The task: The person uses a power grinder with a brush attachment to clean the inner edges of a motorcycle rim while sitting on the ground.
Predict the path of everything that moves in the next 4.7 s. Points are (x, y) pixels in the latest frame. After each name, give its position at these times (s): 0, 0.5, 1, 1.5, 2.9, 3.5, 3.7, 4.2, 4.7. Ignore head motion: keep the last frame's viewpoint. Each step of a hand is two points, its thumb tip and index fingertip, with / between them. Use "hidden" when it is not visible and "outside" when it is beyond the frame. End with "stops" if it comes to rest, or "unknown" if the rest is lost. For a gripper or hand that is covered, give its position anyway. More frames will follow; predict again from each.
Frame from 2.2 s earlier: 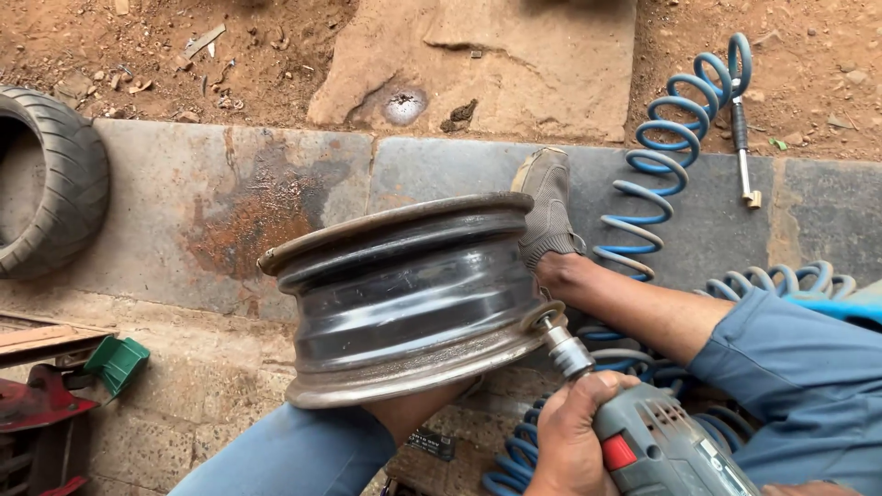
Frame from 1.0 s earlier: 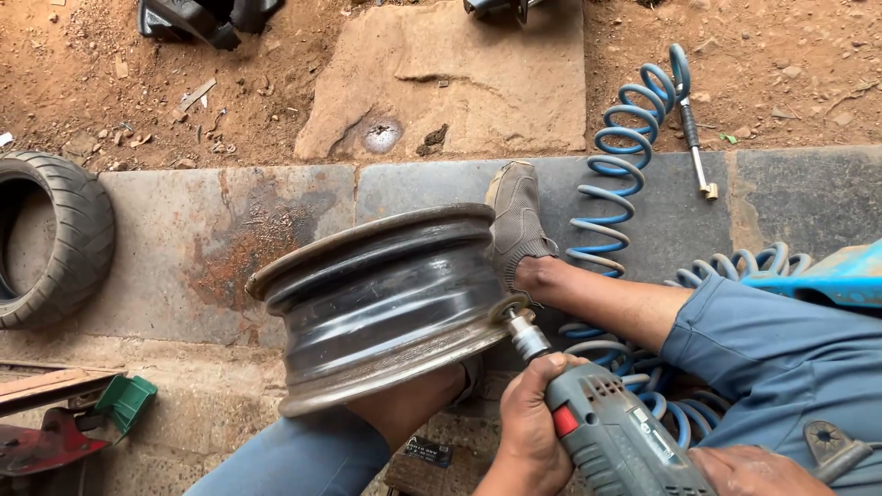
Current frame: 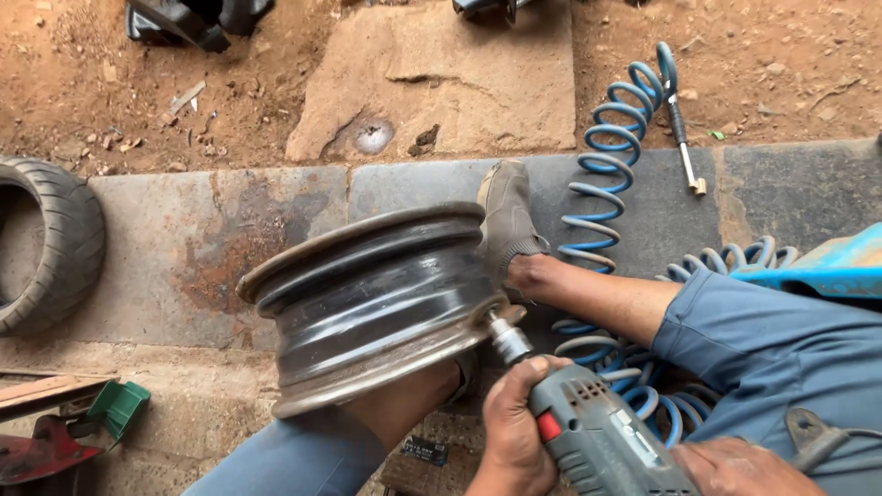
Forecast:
grey power drill with wire brush: (595, 430) (594, 426) (590, 428) (571, 430) (621, 425) (577, 462) (628, 443) (521, 453) (614, 472)
left hand: (537, 361)/(565, 366) (534, 360)/(562, 363) (530, 364)/(560, 366) (507, 374)/(537, 369) (547, 359)/(578, 364) (516, 407)/(540, 406) (554, 377)/(583, 381) (456, 414)/(490, 404) (572, 430)/(588, 417)
right hand: (684, 479)/(666, 450) (684, 479)/(669, 453) (678, 483)/(662, 455) (674, 476)/(667, 455) (626, 405)/(618, 396) (520, 294)/(516, 300) (521, 296)/(517, 296) (526, 323)/(514, 313) (691, 492)/(663, 439)

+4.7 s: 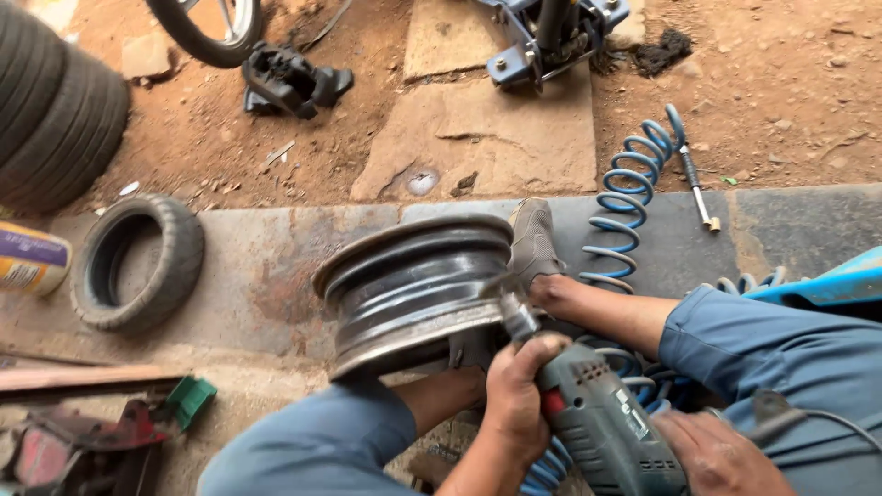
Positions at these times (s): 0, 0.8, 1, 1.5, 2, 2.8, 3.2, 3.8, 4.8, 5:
grey power drill with wire brush: (595, 411) (738, 329) (734, 326) (693, 288) (771, 290) (606, 382) (613, 408) (562, 433) (604, 432) (548, 446)
black metal wheel rim: (418, 296) (399, 316) (410, 315) (413, 300) (425, 296) (430, 303) stops
left hand: (548, 338)/(564, 339) (463, 304)/(468, 299) (450, 322)/(453, 315) (406, 329)/(421, 307) (423, 326)/(442, 310) (529, 302)/(563, 299) (536, 335)/(559, 335) (483, 364)/(508, 363) (527, 350)/(548, 352) (483, 368)/(490, 364)
right hand: (675, 458)/(650, 410) (715, 475)/(718, 460) (716, 472)/(716, 453) (697, 431)/(685, 387) (755, 456)/(747, 382) (531, 320)/(524, 317) (530, 324)/(522, 324) (529, 319)/(525, 323) (536, 319)/(536, 319) (539, 322)/(537, 318)

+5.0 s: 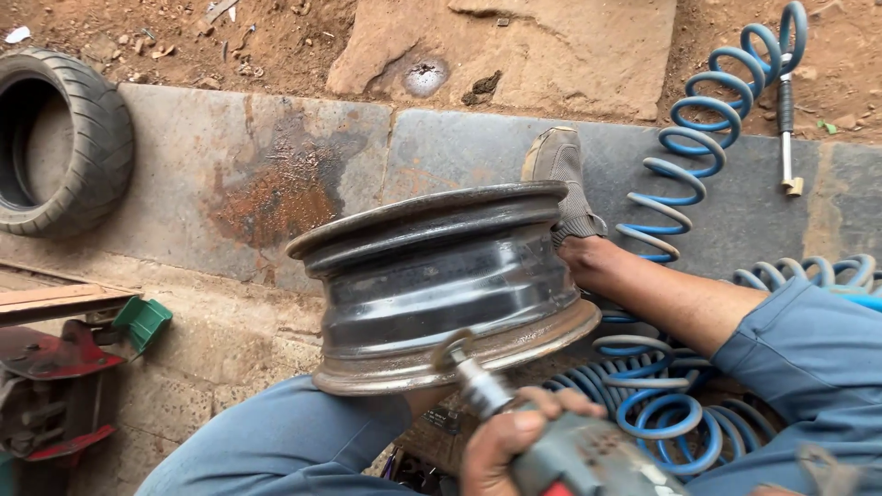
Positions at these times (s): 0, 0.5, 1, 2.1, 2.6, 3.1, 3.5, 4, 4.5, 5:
grey power drill with wire brush: (582, 462) (631, 464) (651, 460) (626, 463) (621, 455) (594, 446) (545, 458) (594, 446) (609, 442) (610, 439)
left hand: (530, 430)/(535, 410) (607, 457)/(587, 424) (606, 398)/(624, 400) (575, 420)/(595, 401) (582, 404)/(599, 395) (562, 406)/(580, 392) (483, 420)/(505, 403) (549, 394)/(567, 381) (570, 392)/(589, 383) (573, 386)/(589, 381)
right hand: (560, 272)/(556, 266) (561, 274)/(559, 266) (561, 267)/(556, 264) (563, 261)/(559, 261) (559, 260)/(556, 259) (554, 259)/(552, 258) (659, 493)/(642, 459) (694, 485)/(671, 445) (703, 482)/(681, 442) (693, 486)/(676, 437)

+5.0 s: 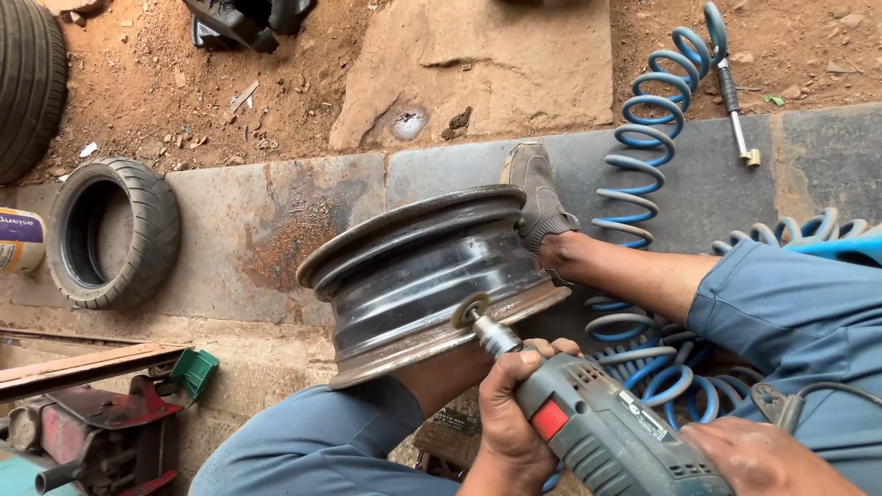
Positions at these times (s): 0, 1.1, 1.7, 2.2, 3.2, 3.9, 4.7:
grey power drill with wire brush: (595, 420) (512, 375) (521, 372) (515, 378) (443, 376) (449, 377) (445, 388)
left hand: (528, 356)/(547, 353) (465, 339)/(488, 332) (464, 344)/(491, 339) (460, 349)/(491, 358) (381, 350)/(432, 366) (384, 354)/(432, 377) (380, 360)/(435, 375)
right hand: (702, 474)/(681, 426) (634, 431)/(606, 381) (638, 420)/(587, 356) (638, 419)/(601, 376) (555, 408)/(517, 376) (563, 419)/(529, 380) (552, 417)/(532, 391)

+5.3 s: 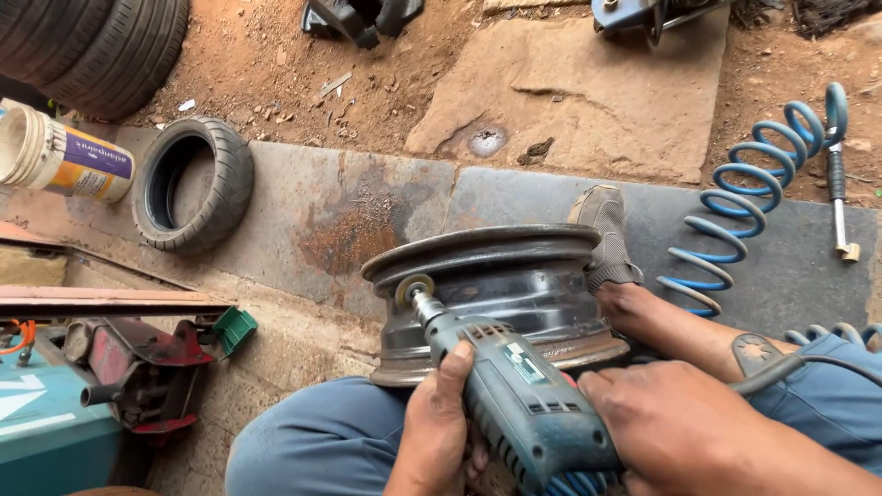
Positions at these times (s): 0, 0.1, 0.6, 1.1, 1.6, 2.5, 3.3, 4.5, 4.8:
grey power drill with wire brush: (513, 386) (502, 387) (494, 391) (573, 412) (689, 459) (664, 478) (664, 472) (659, 466) (695, 477)
left hand: (457, 343)/(490, 384) (447, 343)/(486, 378) (440, 349)/(481, 376) (542, 382)/(530, 371) (637, 381)/(679, 383) (604, 401)/(629, 395) (588, 386)/(613, 386) (580, 380)/(606, 382) (617, 375)/(638, 376)
right hand: (616, 458)/(589, 408) (618, 453)/(580, 408) (608, 457)/(573, 413) (672, 467)/(655, 438) outside outside/(742, 464) outside/(733, 453) outside outside

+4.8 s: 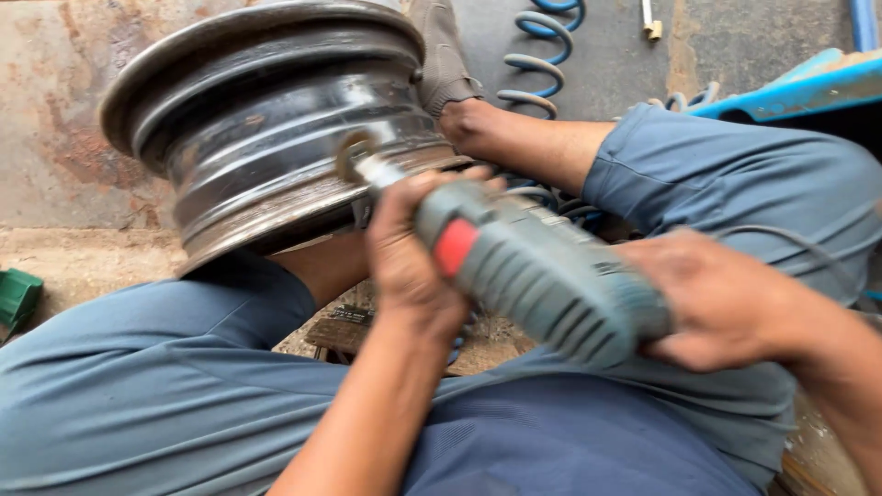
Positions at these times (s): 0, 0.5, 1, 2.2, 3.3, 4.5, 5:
grey power drill with wire brush: (521, 265) (517, 255) (510, 269) (745, 65) (611, 119) (477, 267) (412, 242)
black metal wheel rim: (283, 131) (283, 131) (283, 131) (255, 137) (276, 126) (267, 109) (267, 109)
left hand: (426, 176)/(450, 176) (413, 165)/(446, 163) (416, 182)/(444, 186) (239, 170)/(236, 162) (165, 177)/(192, 164) (524, 347)/(462, 201) (473, 336)/(406, 193)
right hand: (640, 342)/(590, 283) (631, 332)/(596, 287) (616, 348)/(581, 296) (693, 291)/(689, 230) (631, 284)/(624, 224) (572, 354)/(540, 289) (520, 328)/(490, 275)

